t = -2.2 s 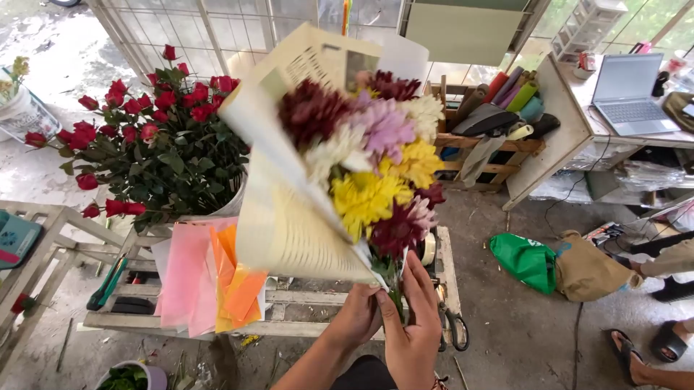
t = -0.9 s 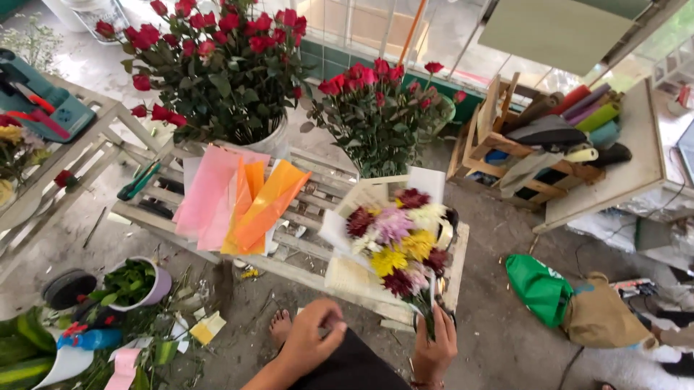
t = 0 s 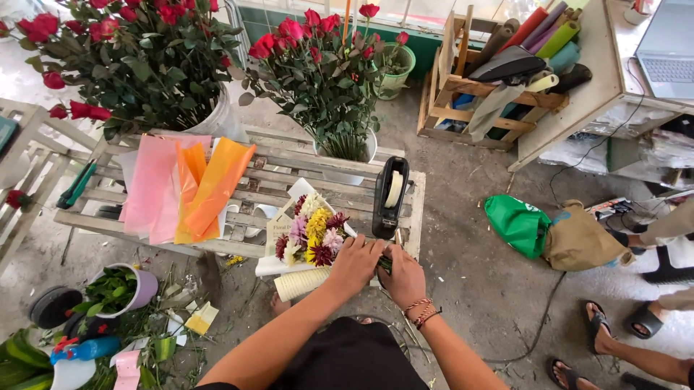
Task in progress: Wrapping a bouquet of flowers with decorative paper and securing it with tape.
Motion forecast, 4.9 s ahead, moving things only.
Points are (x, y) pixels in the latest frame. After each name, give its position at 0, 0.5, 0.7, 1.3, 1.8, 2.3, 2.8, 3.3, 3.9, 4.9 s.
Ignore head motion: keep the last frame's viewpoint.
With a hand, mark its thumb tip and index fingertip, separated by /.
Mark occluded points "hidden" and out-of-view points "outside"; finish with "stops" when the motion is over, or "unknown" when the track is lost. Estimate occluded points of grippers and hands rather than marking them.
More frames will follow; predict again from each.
bouquet of chrysanthemums in printed paper: (314, 238) (317, 235) (317, 235) (317, 230) (314, 229) (323, 236) (330, 236) (327, 238) (323, 248) (340, 192)
left hand: (374, 259)/(379, 246) (369, 265)/(374, 248) (372, 266)/(374, 248) (373, 254)/(375, 243) (370, 258)/(370, 242) (377, 269)/(378, 255) (386, 259)/(384, 251) (381, 260)/(381, 251) (379, 279)/(382, 268) (212, 216)/(171, 198)
right hand: (378, 269)/(388, 257) (401, 224)/(402, 223) (395, 218)/(394, 219) (377, 283)/(376, 284) (376, 254)/(380, 259) (396, 247)/(408, 231) (392, 242)/(391, 234) (387, 271)/(388, 276) (398, 288)/(391, 282) (336, 266)/(351, 263)

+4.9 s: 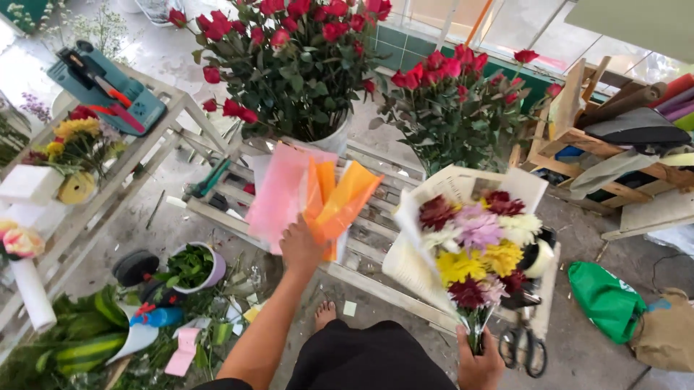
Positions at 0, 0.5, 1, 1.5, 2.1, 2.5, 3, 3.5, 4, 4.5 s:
bouquet of chrysanthemums in printed paper: (473, 247) (433, 233) (417, 221) (345, 186) (313, 179) (324, 175) (318, 168) (314, 169) (341, 161) (353, 154)
folded orange wrapping paper: (338, 203) (320, 200) (315, 210) (313, 221) (299, 217) (301, 221) (315, 232) (327, 241) (327, 230) (331, 216)
printed yellow, green and white paper sheet: hidden (327, 233) (323, 240) (316, 263) (261, 202) (255, 204) (286, 237) (284, 239) (273, 220) (242, 199)
left hand: (332, 240)/(297, 215) (298, 225)/(300, 234) (292, 229)/(298, 222) (311, 230)/(309, 229) (309, 231)/(309, 229) (269, 227)/(283, 228) (282, 222)/(274, 235) (285, 223)/(282, 220) (263, 215)/(264, 214) (228, 195)/(225, 195)
right hand: (461, 328)/(474, 327) (409, 314)/(425, 318) (398, 300)/(409, 303) (347, 254)/(358, 256) (312, 241)/(339, 256) (326, 246)/(338, 249) (329, 242)/(342, 244) (329, 244)/(341, 246) (341, 240)/(355, 238) (346, 234)/(357, 235)

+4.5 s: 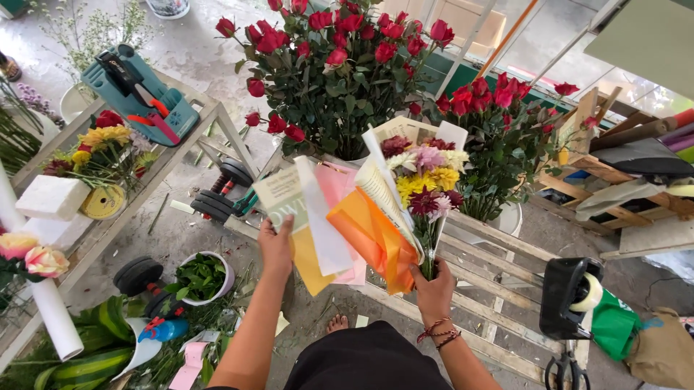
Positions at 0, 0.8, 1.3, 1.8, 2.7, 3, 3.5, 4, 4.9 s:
bouquet of chrysanthemums in printed paper: (421, 182) (416, 183) (353, 200) (344, 202) stops
folded orange wrapping paper: (374, 236) (372, 228) (350, 264) (318, 256) stops
printed yellow, green and white paper sheet: (304, 222) (319, 235) (256, 243) (377, 260) (528, 357) (547, 373) (548, 318) (566, 332) (592, 357)
left hand: (291, 217)/(285, 216) (294, 234)/(299, 235) (224, 245)/(232, 241) (348, 275)/(339, 253) (545, 386)/(534, 384) (550, 387)/outside (551, 337)/(553, 325) (545, 339)/(527, 303) outside/(578, 359)
right hand: (412, 264)/(420, 265) (402, 258)/(414, 256) (371, 268)/(386, 257) (406, 293)/(406, 275) outside/(566, 389) outside outside/(611, 387) (568, 360)/(575, 363) (576, 376)/(584, 375)

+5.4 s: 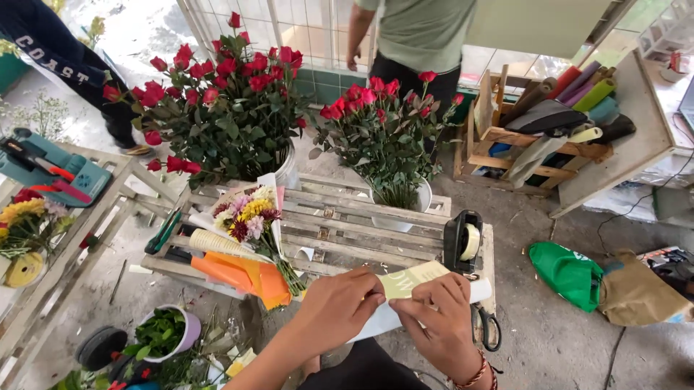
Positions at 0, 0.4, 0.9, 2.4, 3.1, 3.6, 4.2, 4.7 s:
printed yellow, green and white paper sheet: (399, 292) (354, 262) (377, 255) (385, 264) (374, 265) stops
left hand: (378, 295)/(374, 300) (326, 262)/(329, 263) (340, 264)/(343, 274) (398, 295)/(387, 262) (383, 292)/(380, 264) (391, 277)/(389, 245) (389, 281)/(391, 250) (380, 282)/(384, 254)
right hand: (397, 300)/(391, 303) (480, 317)/(480, 313) outside (419, 304)/(423, 311) (408, 316)/(400, 290) (389, 319)/(380, 296) (381, 327)/(369, 305) (378, 327)/(368, 306)

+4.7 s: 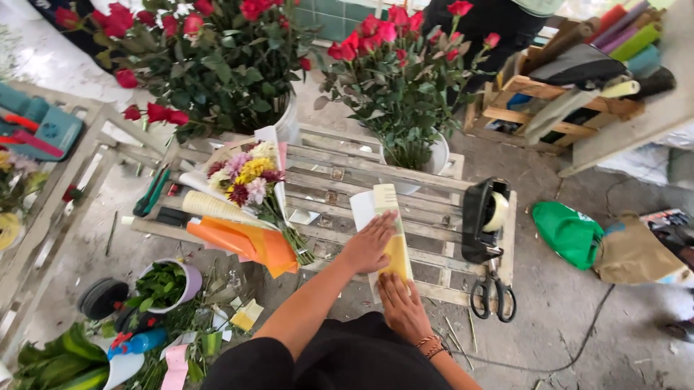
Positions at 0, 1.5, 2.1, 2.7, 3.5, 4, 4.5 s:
left hand: (392, 255)/(397, 225) (379, 268)/(379, 241) (380, 268)/(378, 242) (379, 267)/(377, 241) (373, 263)/(375, 239) (369, 266)/(375, 240) (369, 278)/(342, 273)
right hand: (388, 300)/(378, 280) (493, 241)/(492, 244) (489, 258)/(488, 260) (423, 267)/(418, 268) (379, 253)/(391, 259) (380, 258)/(389, 259) (387, 235)/(390, 212)

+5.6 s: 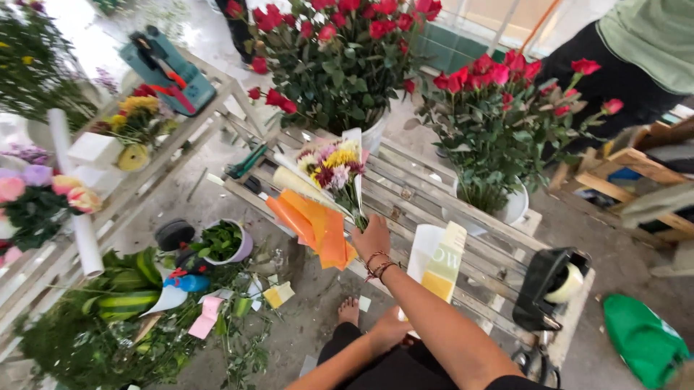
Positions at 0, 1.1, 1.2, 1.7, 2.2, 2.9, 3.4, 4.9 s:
bouquet of chrysanthemums in printed paper: (331, 173) (405, 272) (407, 270) (412, 269) (413, 269) (416, 269) stops
printed yellow, green and white paper sheet: (436, 265) (448, 282) (450, 281) (453, 280) stops
left hand: (419, 324)/(414, 310) (417, 338)/(419, 333) (417, 339)/(419, 333) (409, 339)/(411, 330) (413, 338)/(413, 331) (413, 340)/(414, 331) (401, 336)/(402, 327) (420, 344)/(418, 345)
right hand: (357, 228)/(365, 224) (433, 364)/(440, 347) (435, 364)/(442, 344) (435, 361)/(441, 345) (423, 356)/(436, 344) (428, 358)/(439, 345) stops

